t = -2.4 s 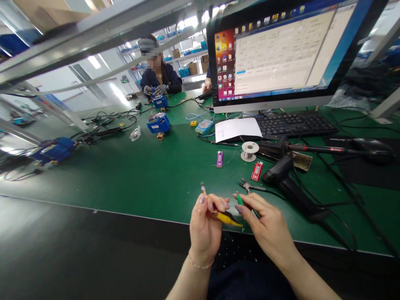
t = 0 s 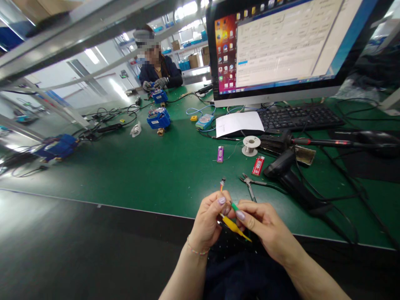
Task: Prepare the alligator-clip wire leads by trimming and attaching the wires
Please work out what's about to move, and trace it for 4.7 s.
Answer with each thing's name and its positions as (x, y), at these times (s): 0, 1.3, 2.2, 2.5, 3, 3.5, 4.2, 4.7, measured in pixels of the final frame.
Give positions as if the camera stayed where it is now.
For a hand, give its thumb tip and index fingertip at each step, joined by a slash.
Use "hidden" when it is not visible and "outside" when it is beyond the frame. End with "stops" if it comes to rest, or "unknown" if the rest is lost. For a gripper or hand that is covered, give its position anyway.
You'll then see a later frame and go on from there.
bundle of colored wire leads with alligator clips: (231, 217) (239, 209) (234, 210) (234, 210) (233, 211) (234, 213) (235, 211) (227, 203)
left hand: (226, 196)/(224, 213) (232, 203)/(236, 202) (228, 201)/(232, 199) (230, 202)/(235, 202) (229, 199)/(232, 205) (233, 202)/(237, 211) (235, 204)/(240, 210) (235, 207)/(240, 207)
right hand: (234, 211)/(234, 226) (243, 209)/(247, 219) (243, 205)/(245, 203) (241, 200)/(238, 200) (252, 188)/(249, 187) (241, 196)/(234, 199) (246, 196)/(237, 201) (242, 206)/(242, 197)

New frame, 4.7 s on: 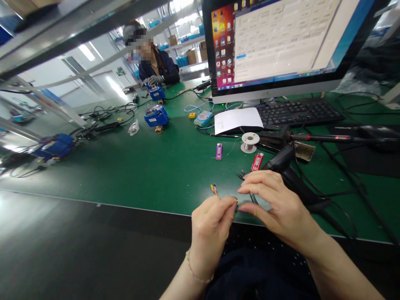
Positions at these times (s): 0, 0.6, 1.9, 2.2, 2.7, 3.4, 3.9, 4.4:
bundle of colored wire leads with alligator clips: (225, 201) (222, 199) (220, 196) (221, 196) (225, 198) (229, 202) (232, 202) (231, 206)
left hand: (233, 204)/(238, 204) (233, 205)/(237, 203) (231, 205)/(237, 200) (232, 206)/(239, 201) (236, 209)/(243, 202) (236, 212)/(246, 208) (241, 211)/(247, 209) (225, 190)/(225, 194)
right hand: (240, 203)/(240, 195) (254, 189)/(251, 193) (251, 199)/(246, 188) (250, 205)/(248, 196) (250, 200)/(248, 203) (252, 206)/(250, 204) (251, 202)/(251, 208) (243, 217)/(243, 222)

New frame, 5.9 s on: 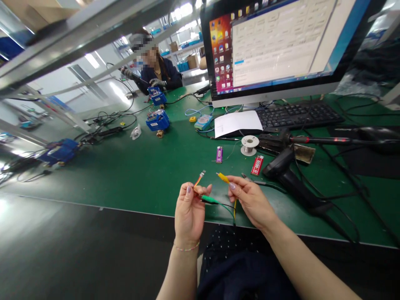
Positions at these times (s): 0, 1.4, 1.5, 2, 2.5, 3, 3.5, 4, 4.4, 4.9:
bundle of colored wire leads with alligator clips: (217, 193) (226, 211) (226, 211) (227, 212) (228, 211) (229, 208) (226, 203) (227, 202) (229, 198) (230, 197)
left hand: (192, 186)/(192, 188) (223, 207)/(228, 204) (223, 207)/(227, 204) (225, 206)/(229, 205) (225, 205)/(229, 204) (223, 203)/(225, 196) (219, 198)/(215, 195) (216, 197)/(215, 192) (220, 199)/(219, 192) (224, 201)/(225, 194)
right hand: (228, 183)/(223, 179) (231, 211)/(232, 212) (231, 211)/(232, 212) (231, 211)/(233, 214) (232, 211)/(232, 211) (231, 199)/(226, 191) (226, 214)/(229, 205) (231, 207)/(229, 207) (237, 202)/(233, 198) (233, 212)/(232, 211)

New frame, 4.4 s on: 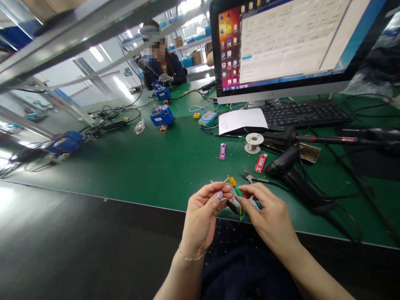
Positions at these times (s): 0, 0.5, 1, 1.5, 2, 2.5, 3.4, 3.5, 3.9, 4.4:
bundle of colored wire leads with alligator clips: (234, 193) (234, 192) (235, 197) (235, 212) (238, 213) (230, 203) (233, 202) (235, 198) (237, 198) (236, 193)
side-cutting pliers: (253, 180) (253, 180) (253, 180) (253, 180) (253, 180) (253, 188) (266, 220) (262, 220) (260, 223) (267, 211)
left hand: (225, 193)/(224, 186) (228, 195)/(230, 189) (228, 198)/(230, 199) (231, 198)/(234, 201) (233, 196)/(237, 199) (225, 181)/(225, 183) (235, 195)/(237, 196) (237, 197)/(241, 198) (241, 201)/(247, 200) (240, 197)/(245, 200)
right hand: (240, 197)/(237, 193) (237, 206)/(236, 206) (243, 199)/(244, 201) (241, 196)/(240, 186) (246, 180)/(246, 183) (260, 204)/(257, 184) (269, 238)/(255, 214) (266, 243)/(251, 215) (267, 246)/(249, 218) (268, 231)/(255, 224)

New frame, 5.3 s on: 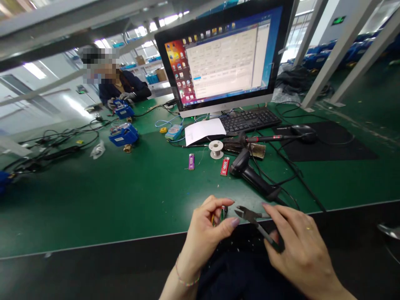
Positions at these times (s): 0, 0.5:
side-cutting pliers: (258, 220) (249, 224)
left hand: (238, 216)/(235, 205) (234, 215)/(231, 214)

